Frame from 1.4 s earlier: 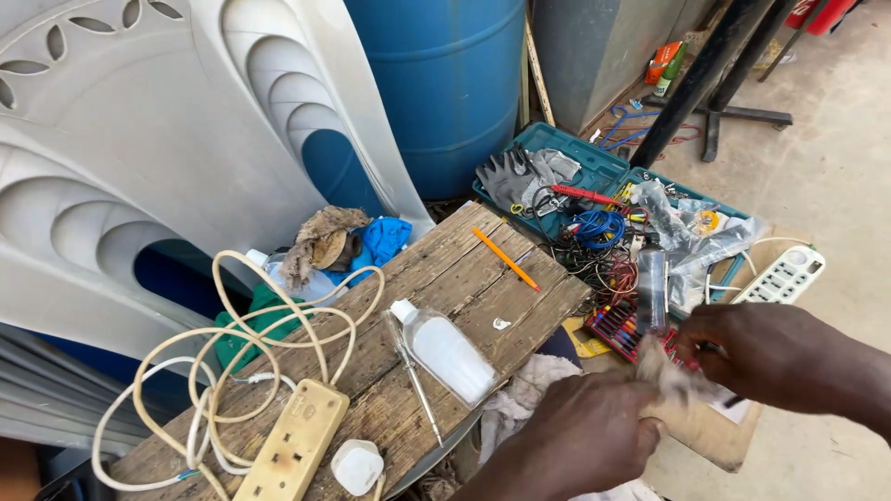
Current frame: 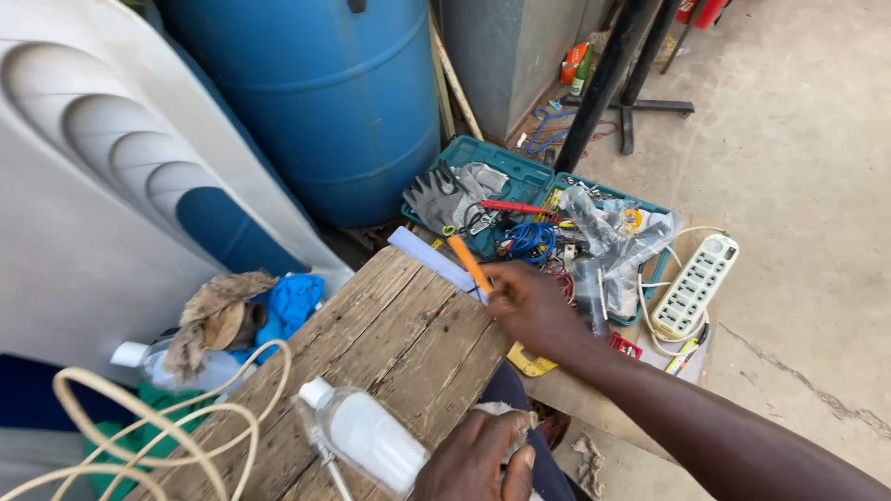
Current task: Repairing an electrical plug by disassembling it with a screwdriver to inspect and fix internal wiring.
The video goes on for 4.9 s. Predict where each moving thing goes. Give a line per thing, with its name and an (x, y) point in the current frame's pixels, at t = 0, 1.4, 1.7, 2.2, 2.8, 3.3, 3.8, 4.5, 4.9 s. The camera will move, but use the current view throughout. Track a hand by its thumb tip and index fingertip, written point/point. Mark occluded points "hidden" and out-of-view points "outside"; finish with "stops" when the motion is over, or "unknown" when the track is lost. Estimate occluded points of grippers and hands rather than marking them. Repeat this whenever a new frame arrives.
clear-handled screwdriver: (326, 454) (326, 454) (326, 454) (326, 454) (353, 450) outside outside (322, 466) (333, 479)
flat clear bottle with white cap: (368, 437) (356, 449) (401, 384) (394, 389) stops
dirty whitish rag: (504, 429) outside stops
left hand: (527, 446)/(529, 413) outside outside outside outside outside outside outside outside
right hand: (492, 304)/(476, 271) (339, 472)/(327, 387) (364, 385)/(377, 323) outside/(462, 488) (305, 460)/(312, 390) outside outside/(279, 482) (288, 478)/outside (284, 476)/(265, 481)

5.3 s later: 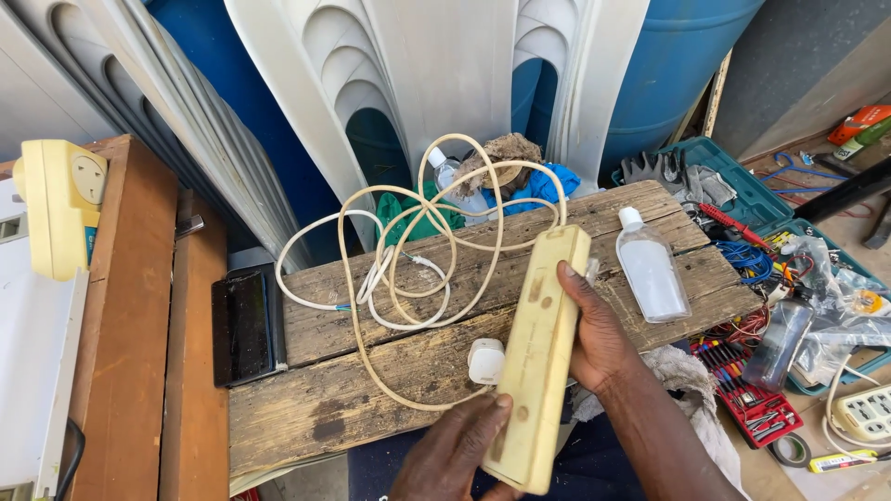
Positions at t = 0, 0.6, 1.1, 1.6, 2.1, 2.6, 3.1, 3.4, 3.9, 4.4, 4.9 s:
cream power strip: (539, 356) (590, 357) (516, 356) (506, 354) (486, 339) stops
white three-pin plug: (486, 362) (458, 329) (364, 357) (344, 379) (323, 413) (294, 392) (329, 364) (358, 369) (392, 347) (402, 343) (388, 342)
clear-handled screwdriver: (592, 271) (576, 249) (562, 247) (583, 297) (605, 318) (577, 341) (567, 327) (516, 329) (490, 346) (490, 358) (471, 363)
left hand: (516, 479)/(507, 405) (456, 372)/(462, 331) (367, 404)/(362, 369) (328, 410)/(352, 374) (367, 437)/(284, 388) (277, 409)/(286, 361) (284, 381)/(331, 330) (325, 360)/(369, 329) (356, 333)/(405, 324) (373, 323)/(416, 325) (360, 321)/(402, 321)
right hand: (563, 270)/(536, 277) (541, 248)/(580, 232) (529, 244)/(577, 246) (544, 250)/(550, 266) (578, 249)/(608, 251) (569, 289)/(541, 298) (584, 307)/(560, 287) (552, 346)/(563, 302) (514, 368)/(518, 343) (513, 373)/(512, 362) (489, 379)/(487, 357)

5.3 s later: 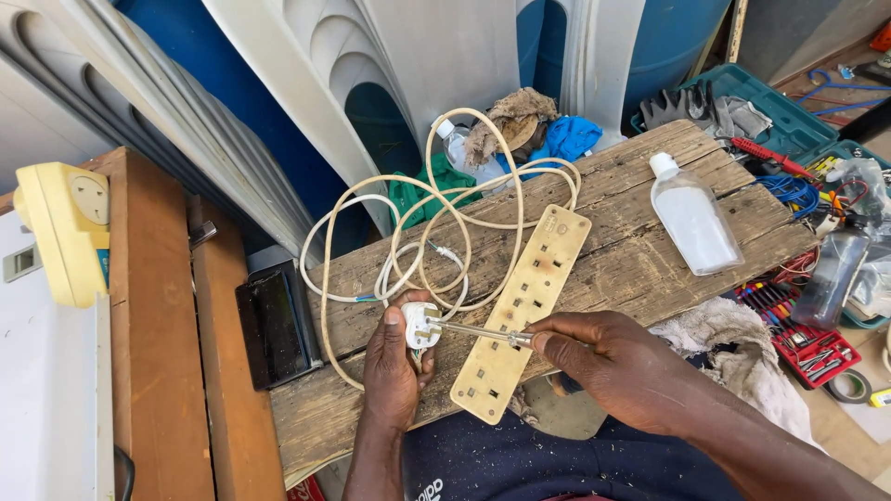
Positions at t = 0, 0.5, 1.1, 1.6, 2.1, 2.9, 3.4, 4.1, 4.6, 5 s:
white three-pin plug: (420, 326) (420, 327) (422, 325) (420, 327) (425, 331) (430, 330) (432, 335) (436, 341) (439, 348) (435, 359)
clear-handled screwdriver: (507, 337) (505, 338) (503, 339) (501, 330) (517, 323) (528, 312) (529, 318) (531, 331) (544, 340) (522, 346)
left hand: (392, 311)/(430, 300) (393, 309)/(431, 301) (395, 305)/(432, 303) (396, 309)/(429, 306) (404, 316)/(431, 310) (410, 317)/(434, 307) (419, 322)/(436, 310) (428, 331)/(444, 318) (431, 341)/(442, 321) (426, 352)/(437, 327)
right hand: (547, 345)/(528, 323) (538, 337)/(527, 334) (529, 355)/(517, 337) (533, 342)/(508, 322) (559, 340)/(544, 343) (564, 326)/(545, 284) (561, 338)/(548, 278) (564, 340)/(552, 323) (564, 352)/(555, 332) (568, 352)/(560, 339)

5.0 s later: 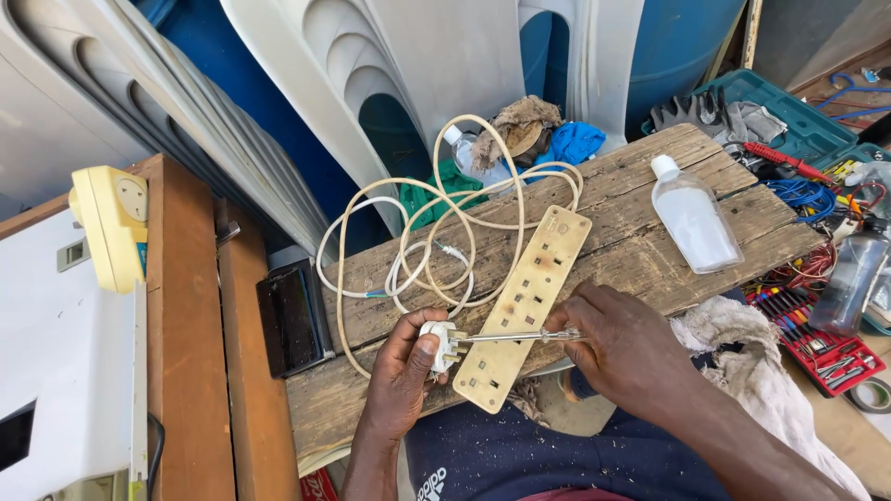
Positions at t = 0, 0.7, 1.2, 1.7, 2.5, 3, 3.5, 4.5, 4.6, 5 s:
white three-pin plug: (440, 347) (431, 358) (440, 346) (455, 338) (409, 349) (429, 346) (451, 342) (454, 327) (445, 323) (390, 335)
clear-handled screwdriver: (523, 335) (379, 156) (394, 161) outside outside outside outside (478, 290) (474, 289) (486, 343)
short white cable piece: (390, 259) (384, 223) (382, 247) (453, 156) outside outside outside (816, 231) stops
left hand: (431, 339)/(443, 318) (429, 349)/(438, 333) (433, 329)/(417, 278) (458, 318)/(464, 316) (411, 331)/(409, 313) unknown
right hand: (568, 342)/(560, 329) (391, 197)/(397, 190) (400, 220)/(404, 246) outside/(467, 56) (850, 260)/(844, 266) outside (880, 171)/(872, 185) (463, 341)/(453, 300) (457, 340)/(455, 299) (516, 354)/(492, 325)

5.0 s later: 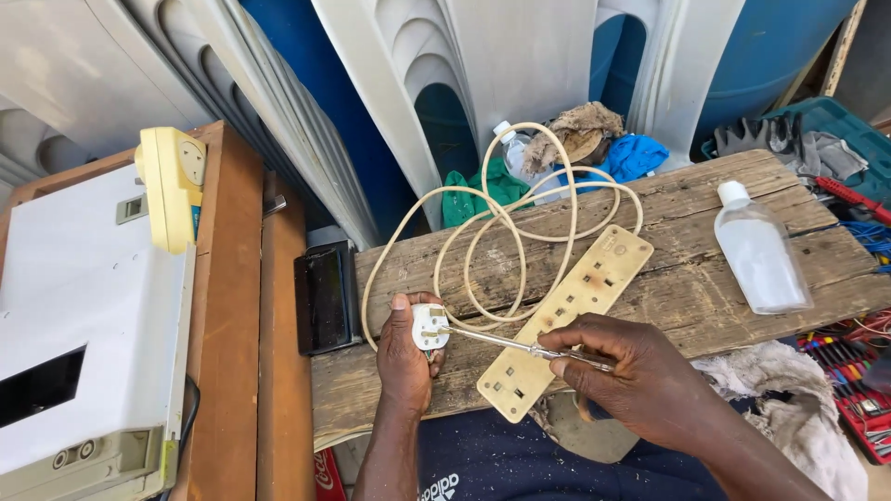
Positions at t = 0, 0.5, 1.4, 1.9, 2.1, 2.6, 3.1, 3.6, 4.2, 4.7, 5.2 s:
white three-pin plug: (430, 326) (442, 333) (447, 337) (450, 333) (455, 334) (467, 339) (474, 340) (478, 340) stops
white plug cover: hidden hidden hidden hidden (428, 327) (441, 345) (443, 351) (413, 335) (422, 330) (432, 334) (437, 341)
clear-handled screwdriver: (532, 349) (532, 347) (522, 343) (522, 339) (534, 336) (491, 298) (499, 290) stops
left hand: (399, 302)/(438, 307) (414, 308)/(451, 315) (429, 314)/(455, 317) (434, 316)/(451, 313) (449, 323)/(449, 310) (501, 367)/(444, 318) (501, 370)/(447, 323) (387, 326)/(422, 316) (387, 312)/(426, 305) (401, 321)/(424, 307) (413, 317)/(418, 304)
right hand: (563, 366)/(539, 332) (559, 361)/(540, 337) (540, 356)/(559, 338) (536, 354)/(553, 328) (542, 354)/(554, 333) (492, 334)/(479, 320) (497, 332)/(490, 325) (505, 335)/(496, 312) (502, 337)/(495, 330) (506, 338)/(501, 329) (508, 337)/(505, 328)

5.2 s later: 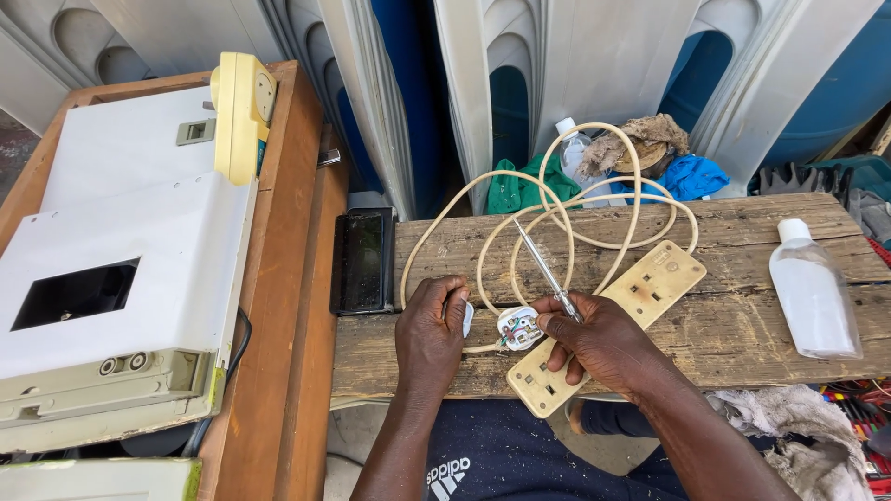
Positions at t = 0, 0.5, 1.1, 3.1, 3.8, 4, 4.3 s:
white three-pin plug: (519, 327) (522, 323) (520, 324) (537, 319) (585, 315) (572, 317) (563, 316)
white plug cover: (466, 319) (451, 304) stops
clear-handled screwdriver: (550, 274) (555, 269) (551, 269) (574, 259) (629, 259) (618, 261) (610, 260)
left hand: (456, 287)/(462, 277) (458, 339)/(468, 318) (501, 346)/(497, 340) (504, 334)/(506, 321) (539, 343)/(531, 322) (568, 354)/(543, 327) (546, 341)/(541, 338)
right hand: (548, 324)/(542, 316) (547, 318)/(539, 299) (543, 317)/(535, 301) (581, 304)/(562, 302) (619, 311)/(602, 289) (606, 312)/(589, 291) (596, 310)/(578, 294)

